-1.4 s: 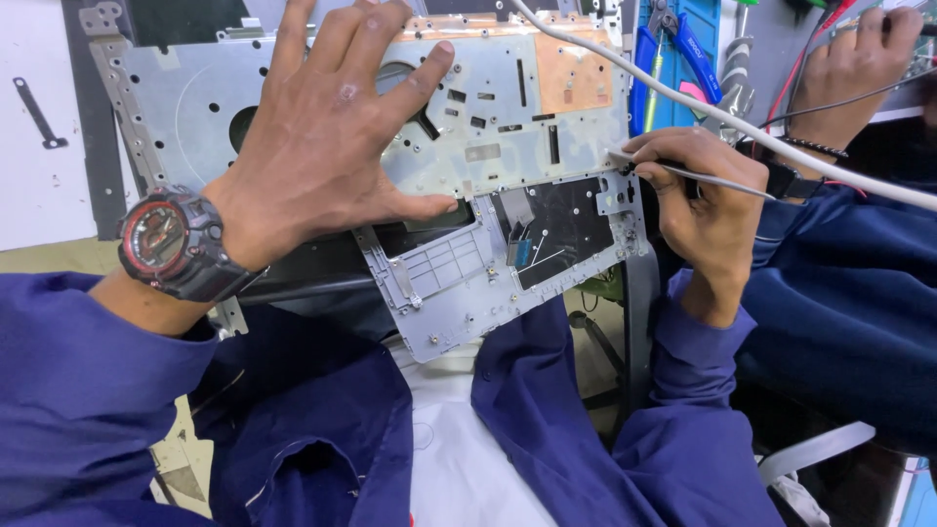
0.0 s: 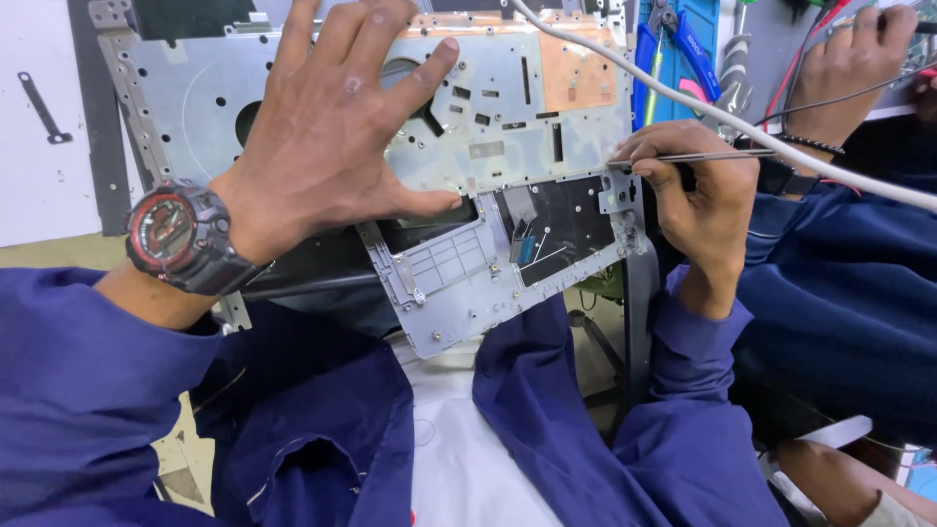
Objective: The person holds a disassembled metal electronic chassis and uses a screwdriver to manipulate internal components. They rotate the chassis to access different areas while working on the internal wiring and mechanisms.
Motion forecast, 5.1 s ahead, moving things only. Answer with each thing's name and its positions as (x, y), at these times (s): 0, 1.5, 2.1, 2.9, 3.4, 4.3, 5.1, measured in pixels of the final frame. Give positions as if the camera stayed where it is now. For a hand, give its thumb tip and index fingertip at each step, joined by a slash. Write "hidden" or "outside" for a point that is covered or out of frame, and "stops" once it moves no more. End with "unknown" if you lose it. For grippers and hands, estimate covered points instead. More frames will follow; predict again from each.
metal tweezers: (691, 157) (689, 155) (686, 160) (666, 159) (668, 159) (663, 161) (688, 173)
right hand: (637, 150)/(634, 159) (639, 155)/(630, 161) (631, 142)/(626, 141) (609, 136)/(605, 134) (613, 131)/(606, 135) (611, 131)/(606, 130) (625, 158)/(619, 163)

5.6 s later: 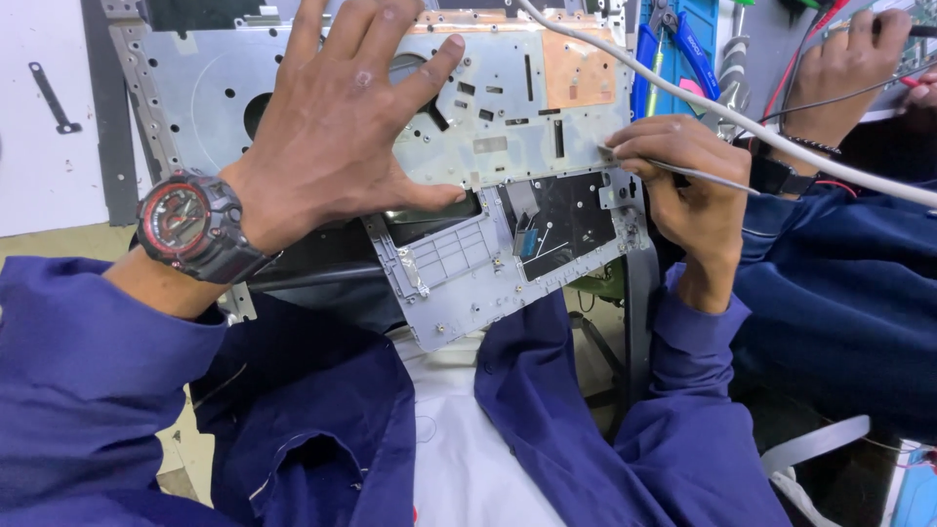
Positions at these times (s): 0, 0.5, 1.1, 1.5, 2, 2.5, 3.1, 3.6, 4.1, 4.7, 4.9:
metal tweezers: (684, 171) (686, 173) (690, 166) (688, 162) (696, 157) (707, 163) (644, 164) (612, 178) (594, 195) (594, 215) (626, 212)
right hand: (623, 152)/(614, 158) (628, 157)/(621, 164) (630, 146)/(625, 162) (632, 144)/(626, 151) (637, 139)/(632, 149) (651, 151)/(648, 159) (665, 137)/(624, 111) (642, 147)/(604, 128) (627, 164)/(602, 144) (624, 185)/(602, 166) (656, 192)/(620, 166)

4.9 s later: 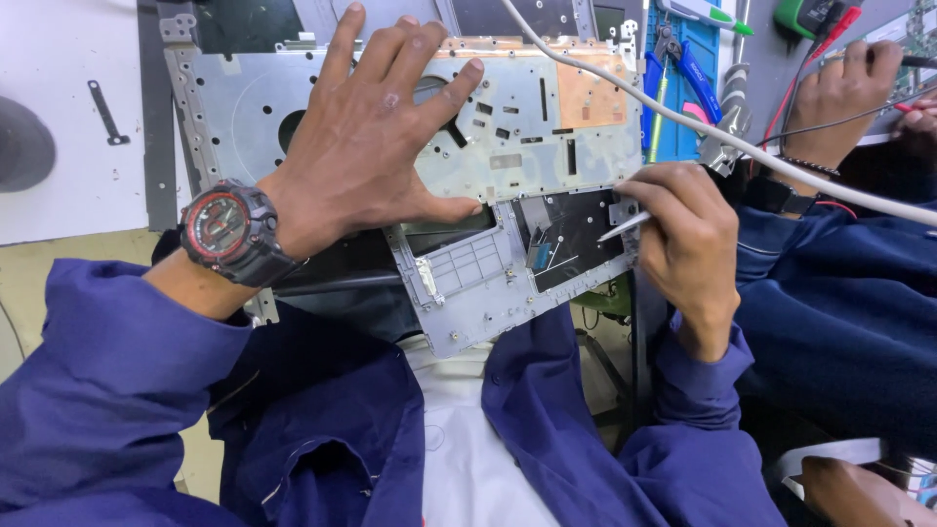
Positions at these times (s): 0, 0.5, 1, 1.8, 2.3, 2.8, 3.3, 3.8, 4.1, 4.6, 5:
silver metal chassis plate with copper patch: (427, 133) (425, 134) (424, 134) (423, 131) (416, 139) (420, 136) (454, 118) (466, 70) outside outside outside
metal tweezers: (632, 222) (696, 185) (655, 182) (633, 211) (626, 227) (600, 243) (618, 350) (536, 406) (530, 391) (515, 390) (533, 394)
left hand: (472, 212)/(474, 65) (472, 212)/(477, 62) (473, 217)/(471, 68) (472, 217)/(473, 69) (469, 211)/(475, 65) (472, 214)/(473, 71) (476, 218)/(489, 48) (487, 210)/outside (516, 153)/outside (602, 144)/outside (606, 94)/outside
right hand: (662, 203)/(627, 178) (688, 172)/(660, 169) (629, 174)/(629, 160) (612, 203)/(622, 181) (591, 228)/(610, 180) (579, 225)/(585, 193) (599, 325)/(588, 301) (526, 392)/(516, 373) (523, 377)/(515, 358) (518, 373)/(504, 352) (528, 374)/(517, 353)

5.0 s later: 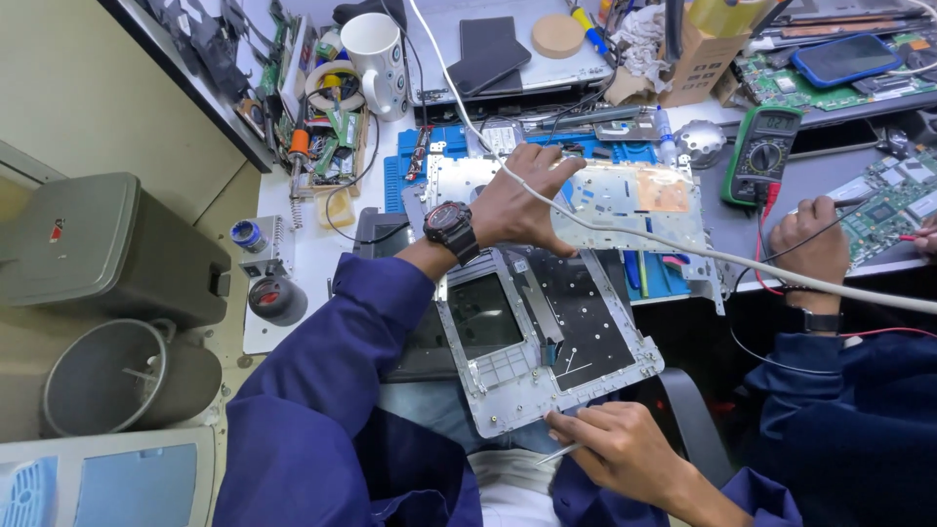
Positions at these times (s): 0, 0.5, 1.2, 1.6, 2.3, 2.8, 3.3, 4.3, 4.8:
silver metal chassis plate with copper patch: (571, 205) (536, 267) (511, 287) (511, 287) (511, 287) (511, 287) (511, 287) (511, 287) (520, 283)
metal tweezers: (564, 451) (601, 427) (530, 93) (448, 86) (476, 51) (462, 46) (504, 67) (688, 308) (693, 301)
small black pouch: (490, 66) (490, 66) (490, 66) (464, 67) (469, 60) (459, 36) (447, 37) hidden hidden
left hand: (577, 259)/(584, 166) (532, 322)/(525, 235) (491, 384)/(486, 323) (450, 349)/(439, 315) (451, 345)/(442, 314) (445, 346)/(438, 321) (453, 345)/(447, 315) (346, 361)/(389, 327) (359, 354)/(389, 331)
right hand: (558, 435)/(548, 419) (591, 401)/(584, 383) (528, 93)/(529, 95) (441, 98)/(438, 57) (458, 58)/(473, 43) (453, 57)/(474, 16) (497, 68)/(509, 64) (675, 305)/(663, 289) (673, 294)/(652, 280)

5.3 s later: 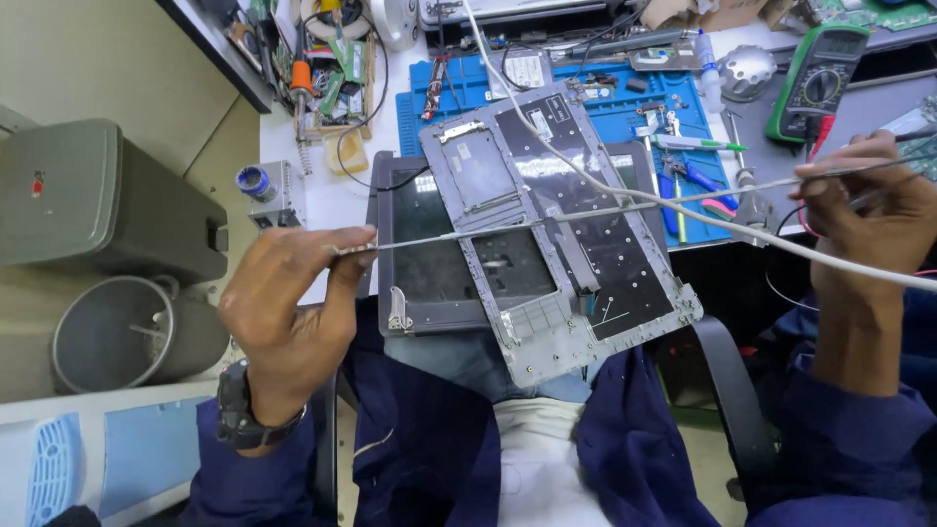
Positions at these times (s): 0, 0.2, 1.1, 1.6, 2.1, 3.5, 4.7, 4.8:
silver metal chassis plate with copper patch: (571, 217) (561, 262) (560, 272) (560, 275) (560, 275) (550, 269) (563, 254) (553, 251)
metal tweezers: (876, 165) (881, 156) (687, 177) (564, 291) (534, 289) (764, 252) (831, 194) (793, 188)
left hand: (356, 241)/(365, 236) (379, 240)/(358, 209) (412, 232)/(389, 194) (507, 336)/(493, 245) (502, 323)/(484, 249) (408, 297)/(414, 255) (391, 272)/(395, 284) (394, 269)/(399, 274)
right hand: (791, 176)/(800, 171) (763, 174)/(774, 173) (673, 180)/(676, 173) (580, 291)/(564, 270) (542, 279)/(534, 283) (744, 246)/(732, 238) (740, 198)/(732, 193) (713, 194)/(707, 189)

